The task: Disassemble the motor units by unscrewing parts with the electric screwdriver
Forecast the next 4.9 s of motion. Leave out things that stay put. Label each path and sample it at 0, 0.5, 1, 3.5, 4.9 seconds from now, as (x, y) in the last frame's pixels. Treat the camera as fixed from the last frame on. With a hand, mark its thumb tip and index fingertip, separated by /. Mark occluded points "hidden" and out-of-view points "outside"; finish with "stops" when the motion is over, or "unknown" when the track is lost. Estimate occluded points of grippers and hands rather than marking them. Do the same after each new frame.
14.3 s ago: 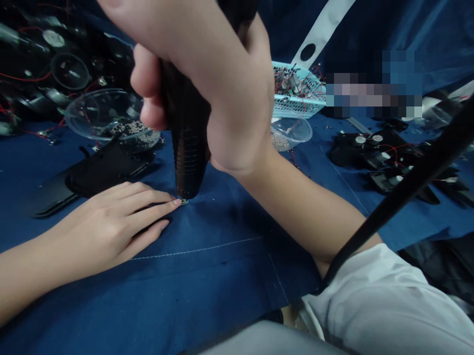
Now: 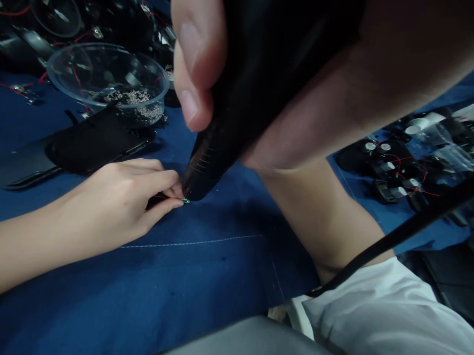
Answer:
black electric screwdriver: hidden hidden hidden (400, 132) (414, 157)
round black motor unit with red wires: hidden hidden hidden (237, 228) (195, 220)
small green circuit board: (185, 200) (185, 201) (183, 202) (181, 146) (181, 146)
left hand: (180, 194)/(178, 200) (183, 196)/(180, 198) (185, 195)/(176, 200) (170, 109)/(158, 104) (163, 252)/(173, 232)

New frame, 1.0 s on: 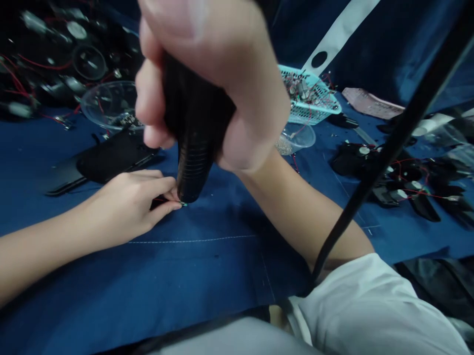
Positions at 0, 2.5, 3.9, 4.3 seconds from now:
black electric screwdriver: hidden (341, 141) (354, 160) (306, 167)
round black motor unit with red wires: hidden (210, 215) (186, 214) (189, 185)
small green circuit board: (182, 204) (181, 158) stops
left hand: (183, 198)/(176, 203) (170, 129)/(163, 125) (162, 243)/(171, 228) (171, 223)/(182, 223)

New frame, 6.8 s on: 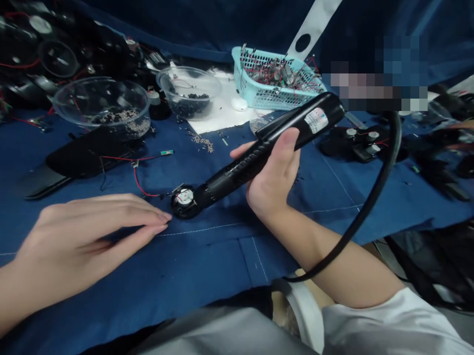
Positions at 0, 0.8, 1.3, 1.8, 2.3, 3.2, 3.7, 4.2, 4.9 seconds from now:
black electric screwdriver: (270, 148) (280, 145) (350, 117) (316, 123) (300, 132) (289, 133) (293, 132) (283, 134) (290, 133)
left hand: (154, 221)/(163, 225) (165, 213)/(176, 218) (165, 222)/(173, 224) (184, 142)/(182, 144) (207, 144)/(202, 148) (218, 151)/(210, 139) (223, 152)/(213, 141) unknown
right hand: (298, 125)/(264, 135) (303, 124)/(270, 136) (393, 99)/(328, 104) (340, 94)/(320, 100) (364, 98)/(318, 109) (355, 103)/(304, 119) (360, 104)/(313, 120) (343, 105)/(299, 125) (345, 105)/(305, 120)

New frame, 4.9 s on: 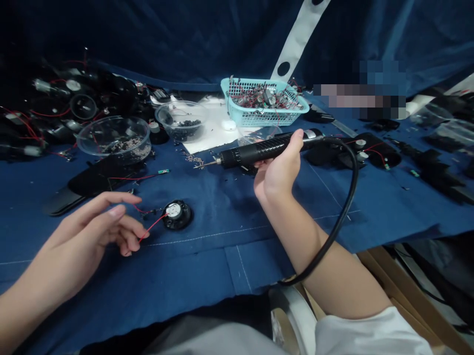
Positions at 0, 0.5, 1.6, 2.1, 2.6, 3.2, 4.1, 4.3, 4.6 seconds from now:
black electric screwdriver: (265, 150) (281, 145) (281, 144) (279, 144) (280, 146) (274, 147) (261, 157) stops
round black motor unit with red wires: (176, 214) (178, 215) (181, 217) (180, 218) (179, 218) (185, 207) (189, 197) stops
left hand: (130, 210)/(143, 207) (172, 206)/(173, 201) (148, 251)/(192, 228) unknown
right hand: (305, 126)/(277, 139) (322, 125)/(293, 133) (323, 124)/(294, 134) (319, 124)/(290, 134) (320, 123)/(293, 135) (315, 124)/(284, 135) (293, 131)/(261, 137) (292, 131)/(261, 136) (289, 131)/(261, 137)

